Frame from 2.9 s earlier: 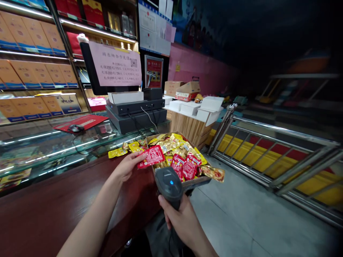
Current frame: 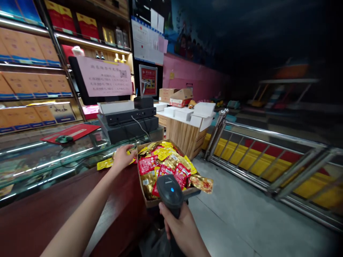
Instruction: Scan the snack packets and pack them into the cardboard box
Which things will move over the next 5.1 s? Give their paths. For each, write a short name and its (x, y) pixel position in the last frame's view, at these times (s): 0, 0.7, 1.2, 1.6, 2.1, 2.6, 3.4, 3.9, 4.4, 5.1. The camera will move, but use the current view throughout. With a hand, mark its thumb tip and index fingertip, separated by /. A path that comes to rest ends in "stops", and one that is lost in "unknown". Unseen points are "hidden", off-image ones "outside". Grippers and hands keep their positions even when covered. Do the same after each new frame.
black handheld barcode scanner: hidden (149, 197) (156, 208) (184, 219) (211, 223) (206, 216) (180, 202) (169, 196) (179, 202) (207, 217)
yellow snack packet: (105, 164) (106, 168) (116, 180) (163, 175) (185, 176) (161, 155) (165, 156) stops
yellow snack packet: (124, 158) (124, 158) (124, 158) (124, 158) (124, 158) (124, 158) (128, 158) (130, 158) (129, 156) (182, 164)
left hand: (135, 150)/(133, 147) (111, 172)/(102, 168) (120, 182)/(119, 177) (170, 189)/(164, 174) (195, 197)/(188, 180) (169, 166)/(163, 157) (137, 151)/(137, 149) (125, 158)/(132, 156) (130, 160)/(128, 156) (194, 185)/(185, 168)

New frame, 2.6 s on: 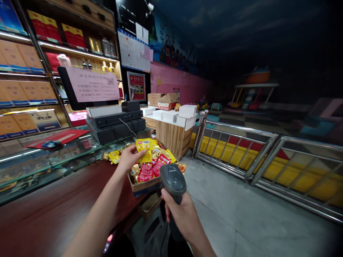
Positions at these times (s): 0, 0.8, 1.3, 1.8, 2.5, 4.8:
black handheld barcode scanner: (173, 181) (159, 180) (152, 179) (157, 178) (169, 175) hidden
yellow snack packet: (145, 146) (151, 150) stops
yellow snack packet: (114, 156) (117, 156) (119, 155) (118, 153) (158, 149) (154, 155)
gold foil snack packet: hidden hidden hidden hidden (96, 165) (110, 158)
left hand: (150, 153)/(146, 148) (126, 147)/(126, 146) (115, 156)/(121, 154) (119, 156)/(117, 153) (165, 161)/(160, 152) (109, 162)/(106, 161)

